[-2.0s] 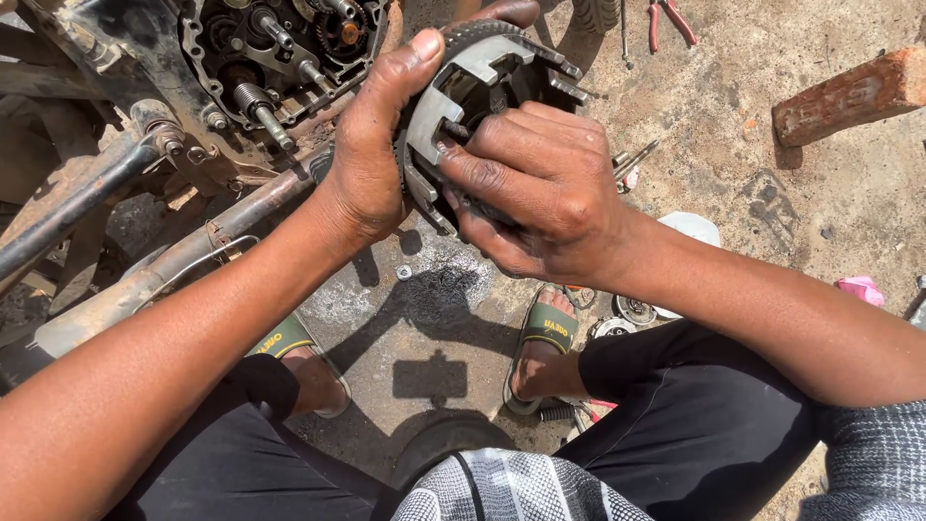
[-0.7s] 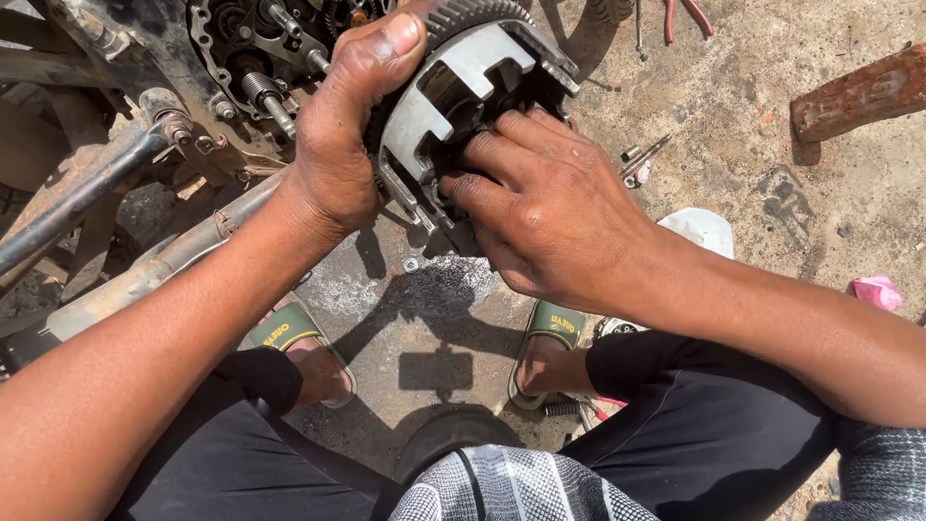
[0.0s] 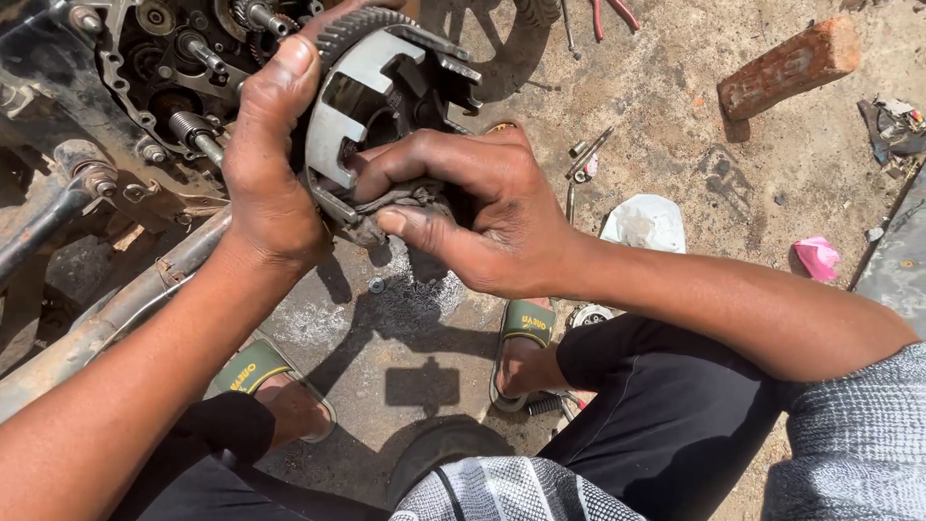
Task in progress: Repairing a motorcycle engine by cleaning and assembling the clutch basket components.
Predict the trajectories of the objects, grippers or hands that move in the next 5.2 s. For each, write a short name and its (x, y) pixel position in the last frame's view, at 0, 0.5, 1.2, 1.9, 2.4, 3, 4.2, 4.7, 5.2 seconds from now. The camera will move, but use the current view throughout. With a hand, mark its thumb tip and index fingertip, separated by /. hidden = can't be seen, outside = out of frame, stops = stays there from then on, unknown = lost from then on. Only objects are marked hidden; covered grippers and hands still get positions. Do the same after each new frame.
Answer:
metal clutch basket with gear ring: (383, 119) (373, 123) (384, 123) (387, 126) (387, 131) (371, 131) (386, 139) (389, 141) (390, 157)
dark grey rag: (412, 214) (421, 228) (433, 182) (413, 186) (407, 195) (426, 217) (421, 240) (421, 224) (423, 237)
left hand: (290, 68)/(378, 26) (292, 51)/(369, 19) (305, 57)/(373, 25) (315, 65)/(379, 31) (315, 69)/(377, 38) (295, 61)/(363, 38) (324, 68)/(390, 52) (328, 67)/(390, 51) (340, 81)/(392, 74)
right hand: (386, 219)/(376, 196) (398, 217)/(379, 184) (390, 173)/(398, 141) (387, 200)/(374, 163) (386, 211)/(368, 164) (390, 218)/(367, 194) (433, 235)/(390, 216) (445, 218)/(411, 197) (440, 231)/(410, 211)

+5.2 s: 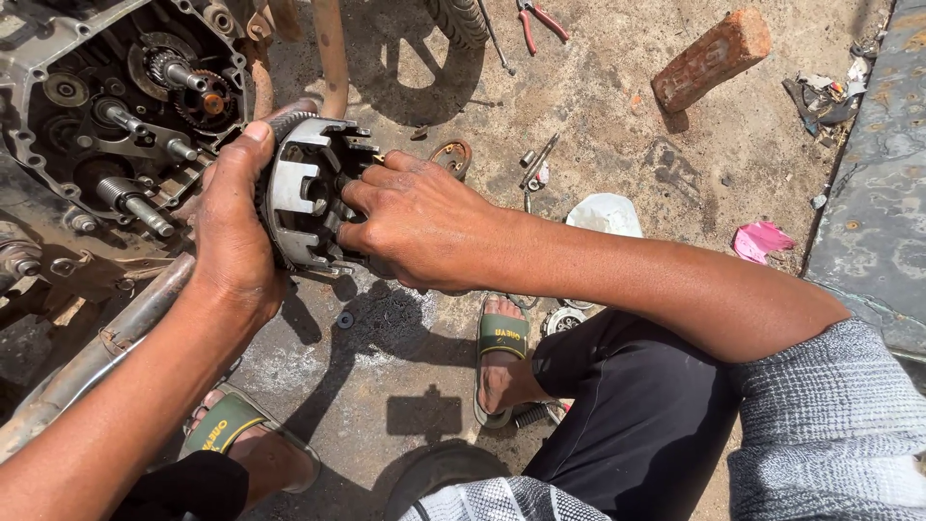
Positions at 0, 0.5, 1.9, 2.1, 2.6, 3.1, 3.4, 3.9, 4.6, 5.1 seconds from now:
metal clutch basket with gear ring: (321, 191) (324, 191) (325, 192) (310, 178) (296, 155) (275, 155) (283, 133) (290, 145) (308, 154) (308, 155)
dark grey rag: (370, 263) (361, 258) (355, 265) (367, 265) (350, 230) (340, 263) (348, 231) (363, 250) (361, 250) (348, 273)
left hand: (255, 126)/(312, 110) (262, 131)/(311, 118) (255, 133)/(309, 123) (246, 124)/(303, 103) (200, 102)/(275, 74) (175, 86)/(248, 83) (165, 67)/(280, 68) (224, 127)/(273, 68) (243, 138)/(274, 80) (241, 126)/(299, 90)
right hand: (387, 255)/(354, 239) (393, 254)/(354, 240) (332, 251)/(324, 238) (327, 196)/(322, 177) (344, 224)/(326, 208) (353, 266)/(281, 205) (363, 212)/(308, 165) (358, 238)/(319, 150) (358, 247)/(332, 189) (343, 256)/(354, 223)

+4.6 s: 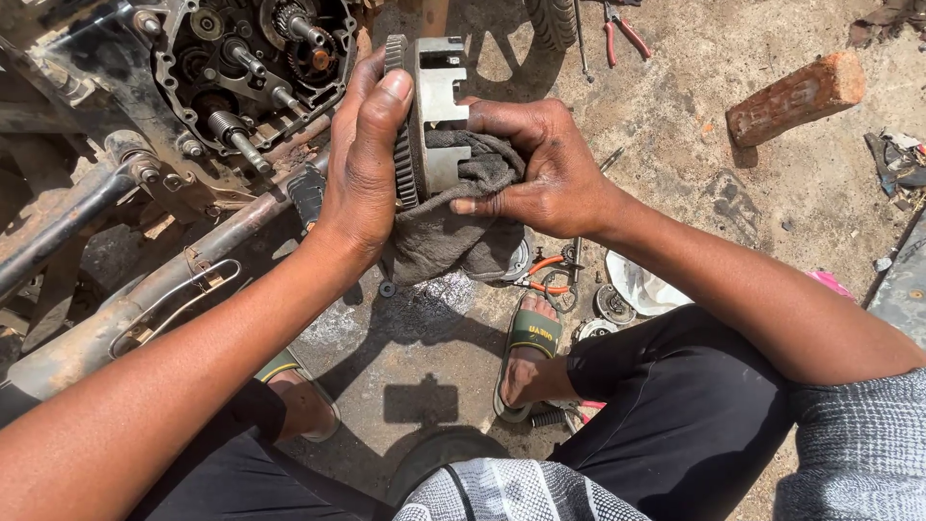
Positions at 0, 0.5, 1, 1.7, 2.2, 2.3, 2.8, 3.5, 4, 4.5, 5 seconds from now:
metal clutch basket with gear ring: (428, 119) (430, 119) (430, 118) (447, 89) (447, 104) (446, 102) (410, 102) (395, 114) (415, 124) (430, 151) (439, 156)
dark grey rag: (456, 217) (440, 236) (442, 232) (466, 207) (453, 221) (451, 222) (461, 204) (482, 153) (455, 163) (471, 217) (476, 253)
left hand: (391, 90)/(406, 46) (392, 79)/(429, 59) (395, 85)/(420, 53) (450, 102)/(417, 10) (436, 85)/(449, 29) (436, 86)/(450, 28) (392, 64)/(404, 5) (331, 50)/(396, 48) (382, 89)/(422, 32) (403, 123)/(444, 43) (432, 138)/(447, 46)
right hand: (454, 214)/(443, 155) (442, 219)/(454, 191) (442, 219)/(447, 184) (466, 180)/(457, 147) (469, 196)/(441, 152) (467, 202)/(442, 163) (496, 195)/(450, 146) (492, 154)/(473, 81) (473, 169)/(447, 117) (487, 194)/(460, 166) (494, 230)/(449, 208)

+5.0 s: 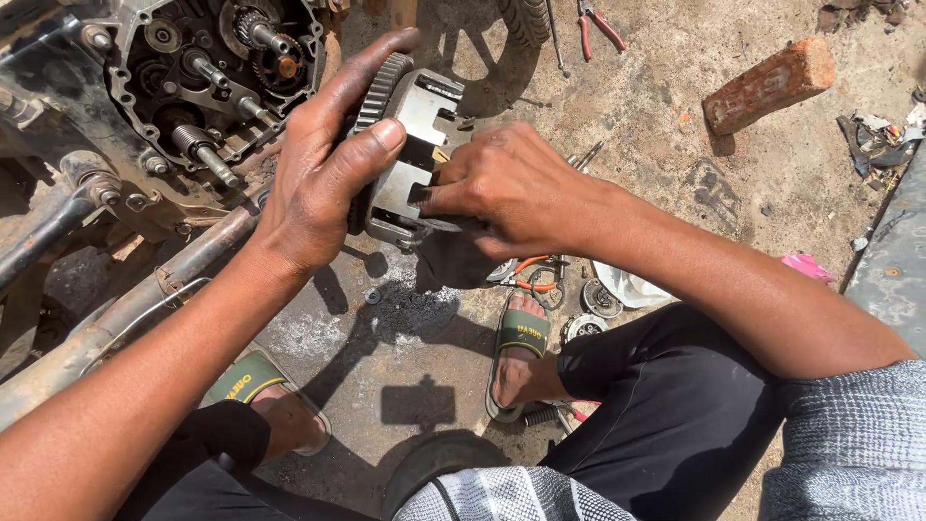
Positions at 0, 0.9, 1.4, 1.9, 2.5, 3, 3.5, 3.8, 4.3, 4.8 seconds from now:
metal clutch basket with gear ring: (405, 151) (381, 117) (356, 118) (343, 118) (380, 124) (408, 116) (410, 122) (397, 117) (397, 120) (377, 103)
dark grey rag: (454, 249) (461, 257) (516, 172) (499, 154) (434, 170) (435, 218) (441, 221) (429, 214) (460, 119) (430, 167)
left hand: (393, 132)/(408, 35) (342, 79)/(380, 23) (293, 78)/(354, 27) (279, 83)/(334, 16) (345, 100)/(368, 18) (392, 122)/outside (394, 144)/(373, 13) (372, 130)/(362, 4) (360, 104)/(364, 7) (345, 81)/(360, 34)
right hand: (472, 225)/(424, 204) (483, 220)/(421, 184) (555, 169)/(483, 107) (489, 150)/(483, 83) (413, 121)/(453, 75) (432, 98)/(442, 115) (426, 137)/(431, 113) (410, 135)/(405, 129) (421, 82)/(427, 96) (400, 106)/(415, 82)

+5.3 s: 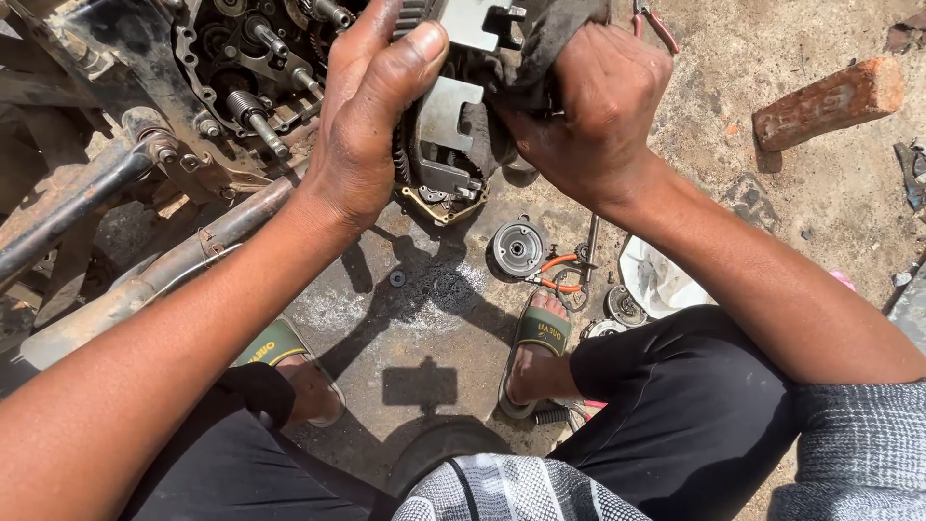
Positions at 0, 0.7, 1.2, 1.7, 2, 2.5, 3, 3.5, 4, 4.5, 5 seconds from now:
metal clutch basket with gear ring: (454, 90) (409, 91) (427, 101) (412, 104) (421, 112) (397, 96) (409, 95) (415, 91) (425, 122) (417, 124) (421, 115)
dark grey rag: (530, 72) (478, 106) (473, 115) (458, 139) (465, 130) (448, 149) (453, 178) (451, 177) (494, 153) (548, 158) (481, 182)
left hand: (426, 44)/outside (365, 37)/outside (388, 87)/(432, 5) (370, 49)/(431, 4) (374, 50)/(430, 5) (339, 30)/(384, 27) (364, 58)/(410, 30) (387, 61)/(421, 33) (387, 128)/(440, 9) (382, 125)/outside (389, 64)/(438, 33)
right hand: (489, 77)/(529, 50) (520, 129)/(553, 107) (477, 173)/(463, 141) (464, 186)/(433, 174) (469, 203)/(427, 188) (463, 158)/(442, 126) (477, 164)/(433, 145) (460, 165)/(441, 157) (523, 155)/(542, 146) (556, 116)/(561, 96) (495, 153)/(455, 127)

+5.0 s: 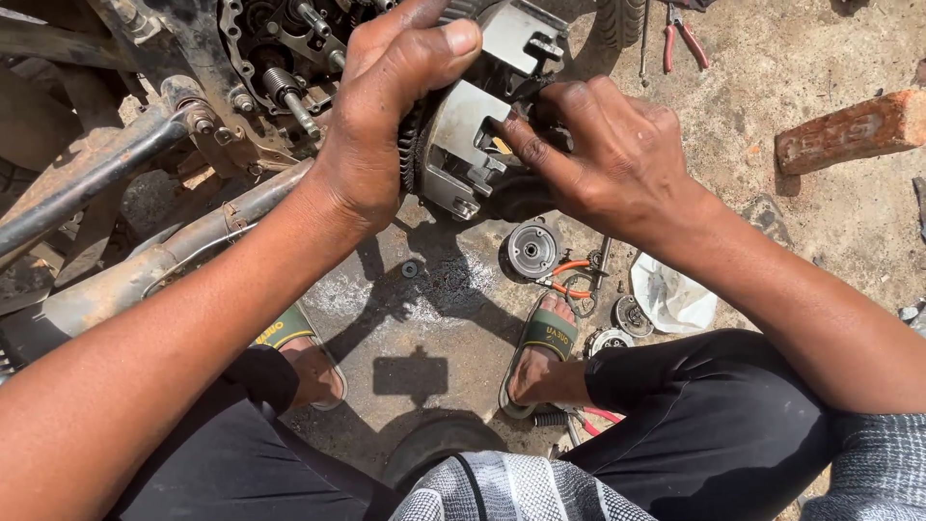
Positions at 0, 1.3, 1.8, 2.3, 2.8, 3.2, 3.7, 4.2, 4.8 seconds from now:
metal clutch basket with gear ring: (477, 107) (482, 125) (487, 127) (490, 125) (499, 119) (515, 126) (505, 119) (510, 133) (510, 133)
dark grey rag: (521, 181) (522, 217) (543, 173) (558, 159) (545, 134) (558, 109) (546, 141) stops
left hand: (456, 52)/(502, 25) (475, 54)/(517, 17) (472, 38)/(511, 41) (478, 40)/(518, 34) (485, 53)/(516, 12) (510, 66)/(530, 14) (503, 65)/(522, 12) (513, 72)/(532, 17) (511, 74)/(537, 15)
right hand: (536, 153)/(502, 123) (527, 173)/(536, 174) (550, 133)/(541, 126) (569, 119)/(576, 110) (525, 110)/(550, 97) (533, 108)/(524, 89) (528, 99)/(532, 104) stops

